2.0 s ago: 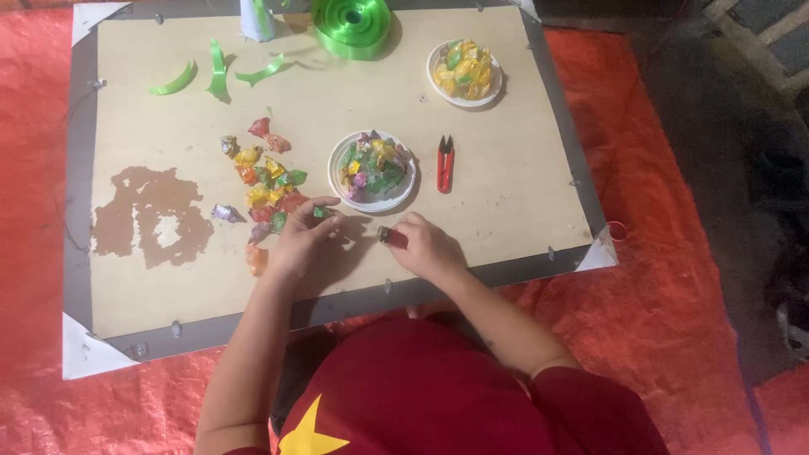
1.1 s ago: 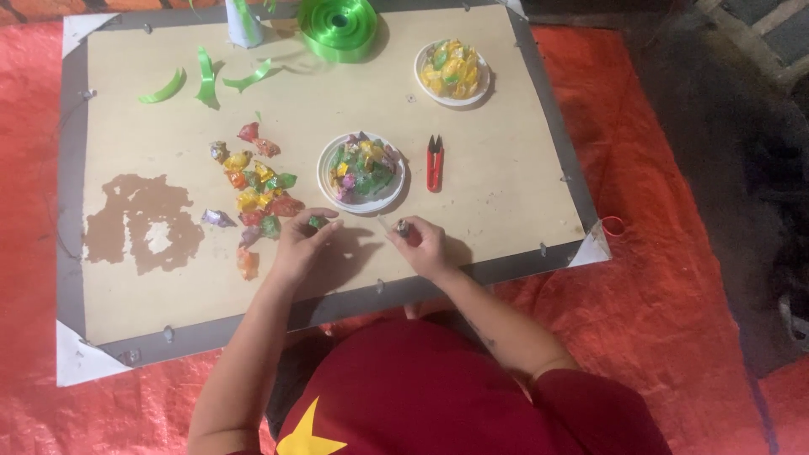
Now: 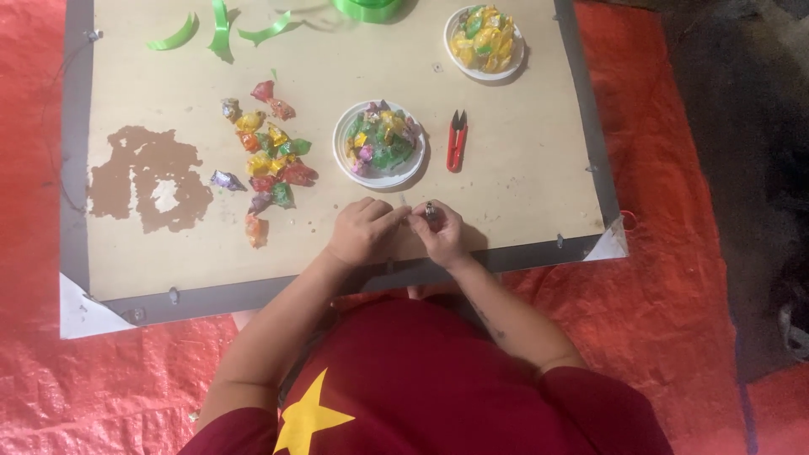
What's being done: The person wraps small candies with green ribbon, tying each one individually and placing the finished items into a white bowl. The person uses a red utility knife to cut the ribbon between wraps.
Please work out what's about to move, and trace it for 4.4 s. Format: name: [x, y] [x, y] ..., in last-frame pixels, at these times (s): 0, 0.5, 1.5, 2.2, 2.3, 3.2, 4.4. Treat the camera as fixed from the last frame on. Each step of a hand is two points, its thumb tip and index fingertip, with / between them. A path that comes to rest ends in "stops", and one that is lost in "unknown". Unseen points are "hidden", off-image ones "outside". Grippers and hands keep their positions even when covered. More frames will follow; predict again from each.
red lighter: [432, 214] [446, 211] [400, 214] [376, 222] [374, 224] [375, 227] [379, 218]
translucent glue stick: [406, 207] [388, 204] [372, 189] stops
left hand: [397, 216]/[406, 210] [387, 205]/[387, 197] [357, 180]/[355, 175] [365, 190]/[364, 188] stops
right hand: [408, 214]/[410, 220] [426, 210]/[427, 201] [414, 188]/[391, 216] [393, 192]/[377, 226] [392, 197]/[377, 227] [389, 201]/[374, 223] [396, 195]/[401, 211]

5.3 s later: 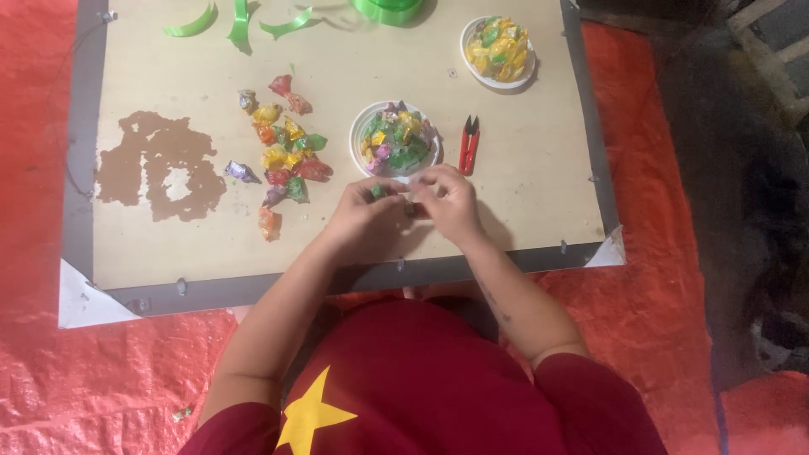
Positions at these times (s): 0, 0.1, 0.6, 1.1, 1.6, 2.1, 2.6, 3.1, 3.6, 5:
translucent glue stick: [407, 182] [435, 176] [433, 185] [421, 198] [419, 202] [427, 199] [471, 181] stops
green wrapped candy: [377, 192] [383, 190] [395, 194] [395, 198] [393, 198] [395, 198] [397, 195] [397, 195] [434, 154] [387, 169]
left hand: [403, 205]/[408, 190] [393, 207]/[404, 181] [396, 205]/[399, 184] [398, 209]/[396, 189] [401, 210]/[398, 190] [404, 211]/[400, 191] [408, 212]/[400, 189] [395, 204]/[393, 195] [387, 183]/[372, 164] [384, 188]/[382, 173]
right hand: [410, 183]/[412, 180] [437, 167]/[435, 168] [419, 186]/[428, 180] [413, 198]/[420, 192] [406, 201]/[415, 202] [413, 200]/[420, 200] [467, 188]/[474, 182] [403, 203]/[405, 190] [442, 157]/[439, 150] [393, 175]/[396, 168]

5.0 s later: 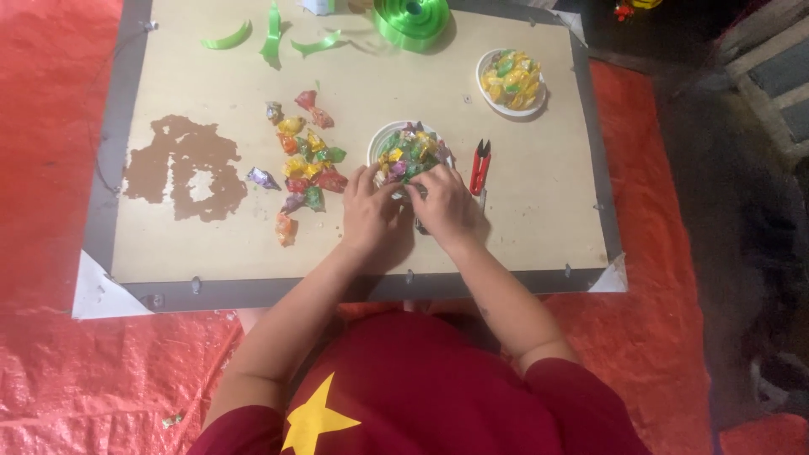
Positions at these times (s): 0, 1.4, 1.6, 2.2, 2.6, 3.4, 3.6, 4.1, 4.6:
translucent glue stick: [482, 201] [500, 211] [515, 207] [526, 207] [527, 209] [529, 204] [529, 202] [530, 199] [420, 211]
left hand: [399, 203]/[399, 188] [441, 221]/[428, 214] [432, 203]/[419, 211] [403, 201]/[405, 195] [400, 203]/[401, 187] [621, 317]/[650, 202] [644, 338]/[693, 239] [396, 204]/[411, 194] [397, 220]/[394, 210]
right hand: [410, 191]/[413, 184] [488, 212]/[494, 211] [501, 209]/[504, 209] [518, 211]/[520, 209] [518, 210]/[520, 212] [516, 205]/[514, 218] [514, 191]/[510, 196] [521, 197]/[522, 198] [425, 218]/[427, 212]

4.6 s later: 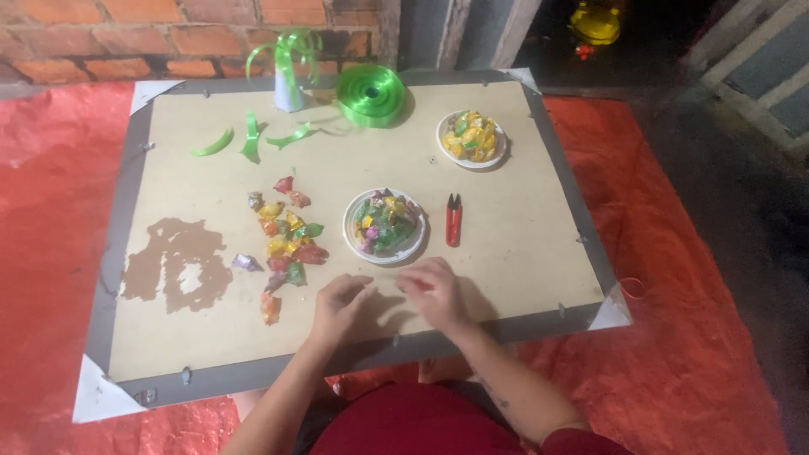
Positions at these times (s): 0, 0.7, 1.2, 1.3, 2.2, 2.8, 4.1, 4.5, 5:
translucent glue stick: [389, 277] [343, 275] [354, 282] [354, 283] [349, 278] [344, 274] [348, 279] stops
green wrapped candy: [310, 230] [310, 230] [310, 230] [310, 230] [310, 230] [304, 226] [373, 280] [379, 279] [385, 279]
left hand: [371, 288]/[369, 278] [352, 276]/[354, 270] [355, 278]/[357, 278] stops
right hand: [397, 283]/[397, 277] [397, 301]/[398, 282] [401, 289]/[401, 286] [401, 273]/[403, 275] [316, 240]/[315, 233] [308, 236]/[292, 227] [369, 279]/[360, 272] [371, 282]/[368, 275] [375, 277]/[374, 279]

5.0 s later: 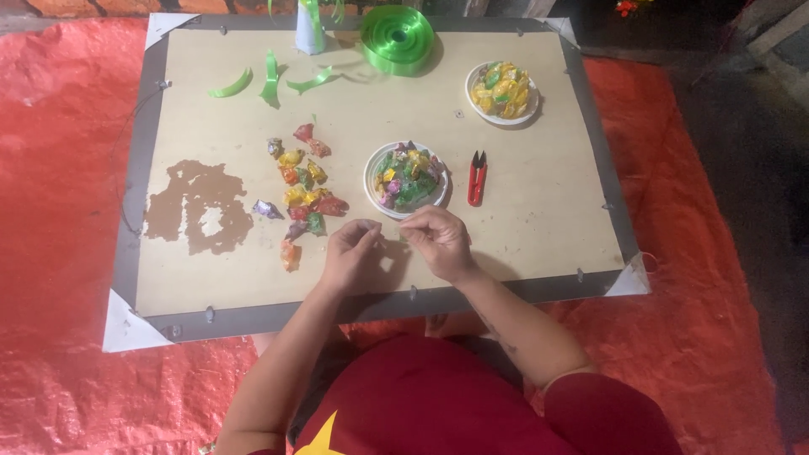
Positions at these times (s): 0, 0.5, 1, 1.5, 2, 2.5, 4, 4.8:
red lighter: [421, 245] [421, 245] [421, 245] [421, 245] [421, 245] [436, 247] [384, 260] [385, 263]
green wrapped candy: [408, 229] [413, 230] [411, 236] [410, 237] [395, 242] [385, 249] stops
left hand: [373, 228]/[374, 228] [375, 227]/[377, 228] [379, 230]/[383, 231] [378, 228]/[379, 232] [382, 230]/[384, 231] [376, 228]/[377, 228] [374, 222]/[378, 205] [377, 227]/[381, 209]
right hand: [400, 226]/[399, 228] [415, 210]/[416, 206] [408, 224]/[407, 223] [408, 224]/[407, 224] [395, 250]/[393, 216] [441, 264]/[437, 244] [395, 244]/[381, 273] [393, 251]/[378, 274]

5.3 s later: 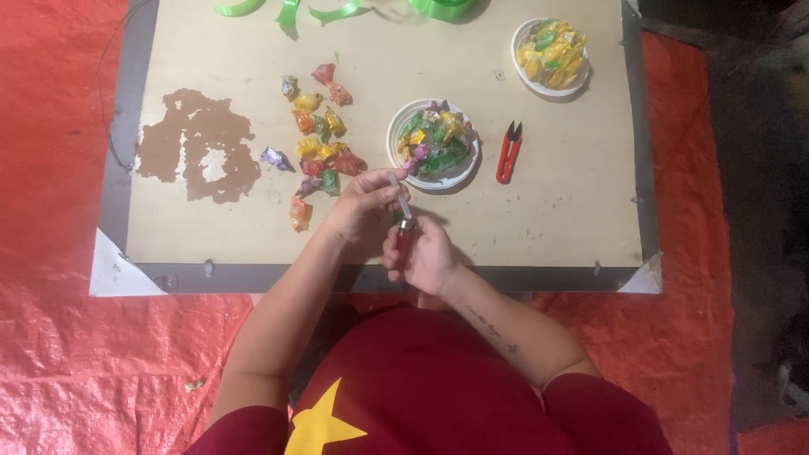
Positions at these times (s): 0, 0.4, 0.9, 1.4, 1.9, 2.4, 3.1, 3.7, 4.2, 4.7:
red lighter: [404, 235] [437, 221] [482, 216] stops
translucent glue stick: [401, 197] [390, 184] [391, 184] [395, 186] [396, 185] [395, 188] [396, 189] [388, 181] [380, 172] [382, 173]
green wrapped candy: [396, 217] [396, 217] [399, 216] [428, 194] [421, 190] [422, 194] [425, 195] [448, 188] [434, 163] [433, 163]
left hand: [399, 194]/[403, 175] [398, 180]/[398, 159] [397, 175]/[395, 163] [401, 181]/[395, 173] [410, 187]/[400, 182] [410, 191]/[398, 187] [406, 192]/[395, 187] [404, 184]/[392, 182] [387, 170]/[375, 172] [391, 171]/[379, 173]
right hand: [411, 218]/[391, 244] [445, 210]/[435, 207] [411, 221]/[411, 213] [426, 205]/[429, 187] [419, 201]/[424, 183] [426, 196]/[424, 186] [427, 194]/[431, 189] [449, 185]/[455, 179] [432, 182]/[443, 160] [429, 180]/[442, 164]

